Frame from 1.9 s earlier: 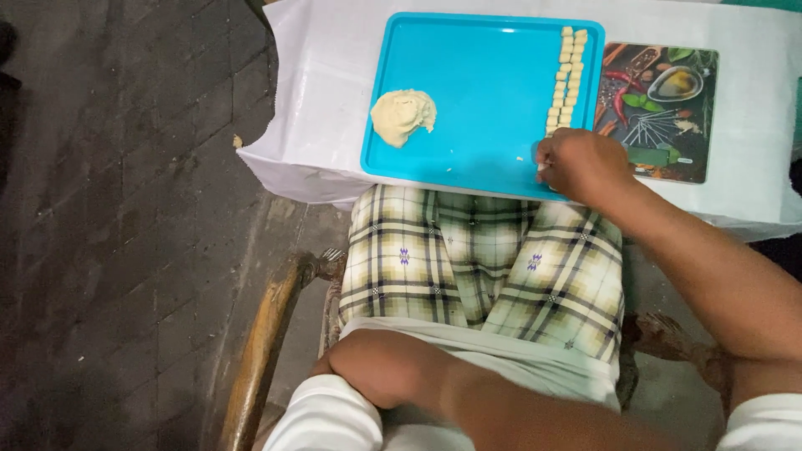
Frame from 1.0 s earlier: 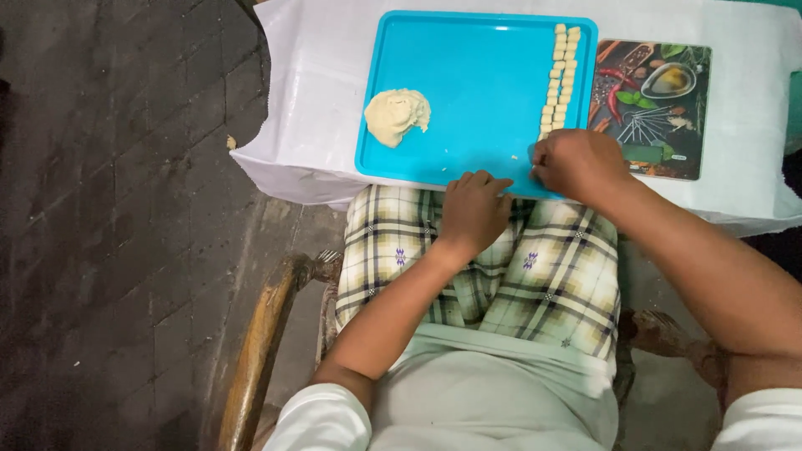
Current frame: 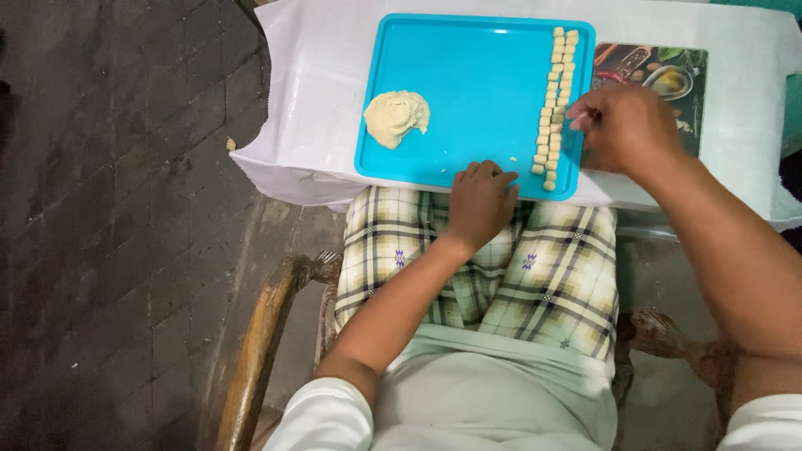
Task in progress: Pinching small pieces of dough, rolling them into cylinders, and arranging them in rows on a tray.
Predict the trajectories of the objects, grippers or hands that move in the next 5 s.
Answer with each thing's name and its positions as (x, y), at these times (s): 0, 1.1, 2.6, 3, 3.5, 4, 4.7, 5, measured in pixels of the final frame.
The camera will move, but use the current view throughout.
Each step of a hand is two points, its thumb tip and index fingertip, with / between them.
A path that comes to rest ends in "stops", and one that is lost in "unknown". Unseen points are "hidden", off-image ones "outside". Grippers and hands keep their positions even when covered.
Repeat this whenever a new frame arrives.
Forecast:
small soft dough piece: hidden hidden (412, 111) (420, 132) (471, 118) (643, 87) (690, 108) (708, 115)
left hand: (515, 188)/(515, 174) (498, 157)/(487, 149) (407, 119)/(404, 101) (404, 122)/(404, 101) (406, 118)/(404, 98) stops

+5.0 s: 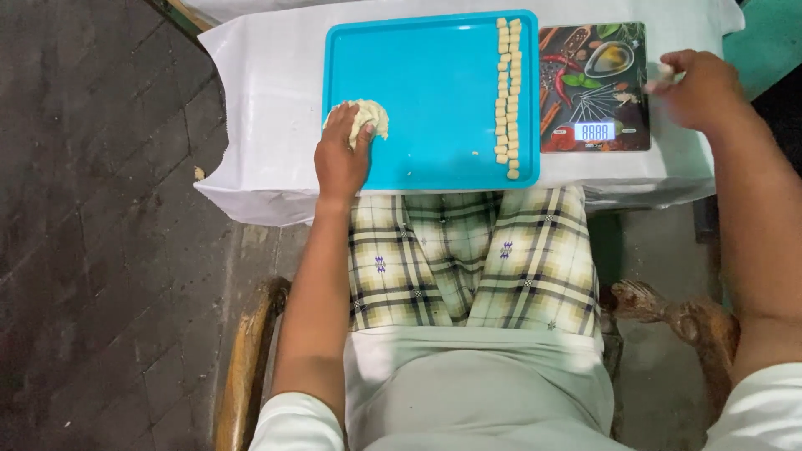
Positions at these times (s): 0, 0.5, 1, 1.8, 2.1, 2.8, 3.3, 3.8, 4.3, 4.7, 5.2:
small soft dough piece: (654, 84) (647, 50) (630, 65) (646, 61) (619, 73) (596, 107) (596, 107) (594, 106) (571, 87) (491, 147) (477, 162)
left hand: (369, 127)/(358, 106) (357, 121)/(329, 91) (358, 123)/(353, 103) (359, 124)/(352, 104) (359, 125)/(353, 104) (357, 125)/(352, 105) (357, 125)/(352, 105) (352, 124)/(338, 100) (387, 134)/(371, 107) (494, 166)/(474, 132) (476, 160)/(474, 146)
right hand: (641, 90)/(665, 62) (646, 48)/(643, 55) (635, 60)/(628, 52) (638, 63)/(632, 53) (617, 73)/(620, 71) (624, 69)/(628, 63) (622, 69)/(628, 62) (592, 108)/(602, 103) (570, 85)/(559, 81) (502, 151)/(486, 125) (480, 155)/(470, 148)

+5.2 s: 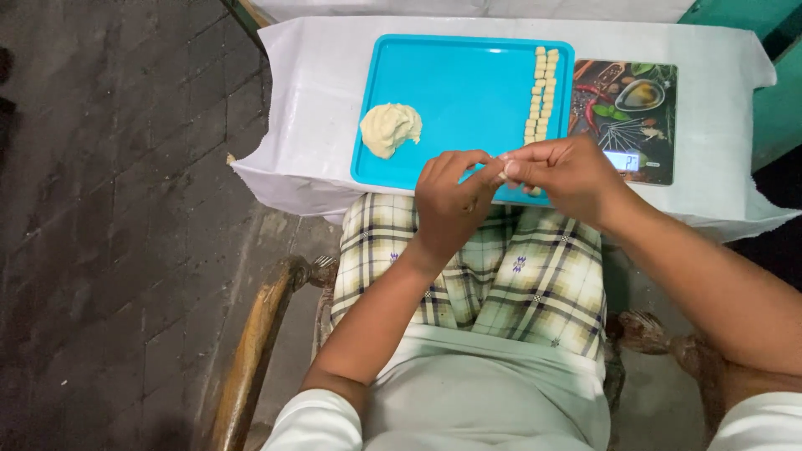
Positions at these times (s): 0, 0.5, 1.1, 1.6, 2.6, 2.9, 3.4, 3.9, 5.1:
small soft dough piece: (505, 173) (503, 171) (516, 162) (637, 121) hidden hidden (697, 113) (685, 121) hidden
left hand: (505, 170)/(505, 157) (500, 174)/(498, 156) (503, 171)/(503, 162) (384, 125)/(385, 115) (386, 128)/(372, 105) (385, 129)/(379, 116) (384, 128)/(387, 123) stops
right hand: (509, 166)/(500, 160) (505, 177)/(499, 155) (516, 168)/(514, 155) (642, 115)/(638, 121) (639, 155)/(652, 144) (665, 130)/(651, 130) (676, 127)/(678, 117) (689, 126)/(669, 118) (648, 170)/(696, 131)

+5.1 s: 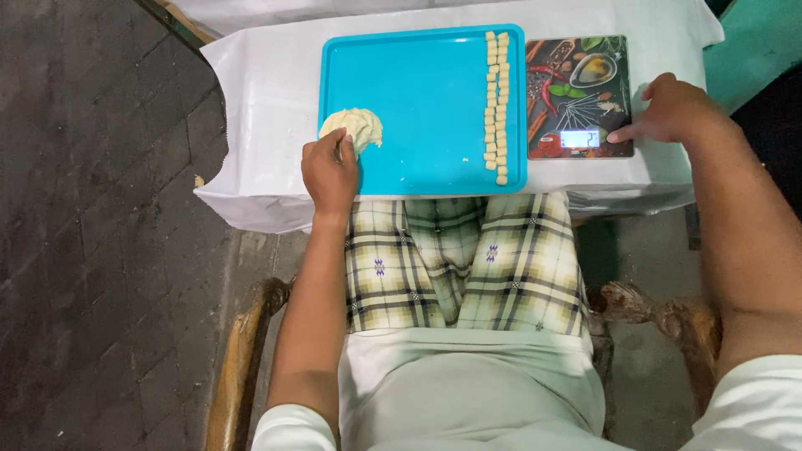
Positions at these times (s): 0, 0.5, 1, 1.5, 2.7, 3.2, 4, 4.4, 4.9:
small soft dough piece: hidden hidden hidden (618, 90) (578, 118) (578, 118) (577, 109) (512, 127) (489, 102)
left hand: (346, 139)/(345, 130) (346, 139)/(344, 129) (347, 139)/(344, 129) (348, 139)/(344, 129) (347, 139)/(344, 130) (347, 138)/(344, 129) (337, 140)/(328, 126) (467, 170)/(460, 137) (484, 113)/(488, 88)
right hand: (610, 142)/(652, 97) (613, 131)/(656, 91) (649, 95)/(640, 82) (600, 102)/(612, 91) (611, 84)/(620, 79) (607, 89)/(610, 85) (576, 108)/(587, 108) (508, 110)/(510, 137) (489, 78)/(486, 110)

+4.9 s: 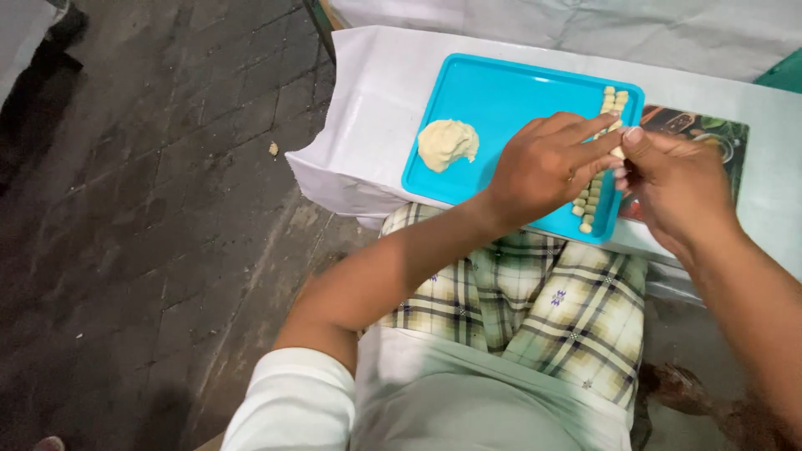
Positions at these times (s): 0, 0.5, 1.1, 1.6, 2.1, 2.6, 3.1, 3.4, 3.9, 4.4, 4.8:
small soft dough piece: (619, 150) (581, 198) (566, 202) (568, 206) (576, 204) (589, 189) hidden hidden hidden hidden hidden
left hand: (610, 159)/(624, 137) (578, 204)/(584, 187) (562, 205)/(571, 189) (573, 206)/(581, 192) (583, 228)/(596, 171) (582, 125)/(633, 141) (602, 179)/(655, 146) (562, 121)/(654, 138) (542, 116)/(647, 133) (542, 129)/(628, 137) (541, 107)/(646, 115)
right hand: (626, 128)/(611, 157) (573, 197)/(554, 192) (568, 199)/(548, 194) (574, 204)/(560, 202) (580, 202)/(571, 211) (596, 195)/(614, 134) (578, 215)/(613, 123) (544, 271)/(562, 138) (518, 273)/(597, 180) (565, 221)/(580, 140) (533, 269)/(533, 171)

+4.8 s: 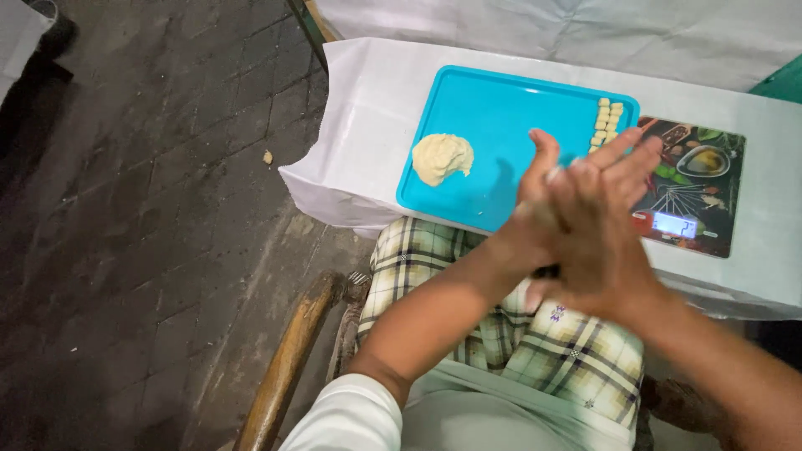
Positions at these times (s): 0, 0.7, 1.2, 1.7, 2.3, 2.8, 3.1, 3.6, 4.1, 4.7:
left hand: (537, 128)/(644, 137) (574, 165)/(644, 173) (574, 202)/(641, 185) (563, 221)/(611, 176) (508, 291)/(531, 190) (534, 160)/(633, 170) (576, 197)/(639, 196) (560, 180)/(651, 196) (535, 232)/(581, 174) (507, 157)/(612, 165)
right hand: (531, 298)/(530, 198) (575, 221)/(597, 132) (571, 224)/(586, 134) (570, 202)/(593, 138) (518, 293)/(525, 189) (517, 332)/(507, 225) (553, 248)/(559, 168) (518, 284)/(538, 191) (529, 295)/(534, 194) (503, 326)/(497, 217)

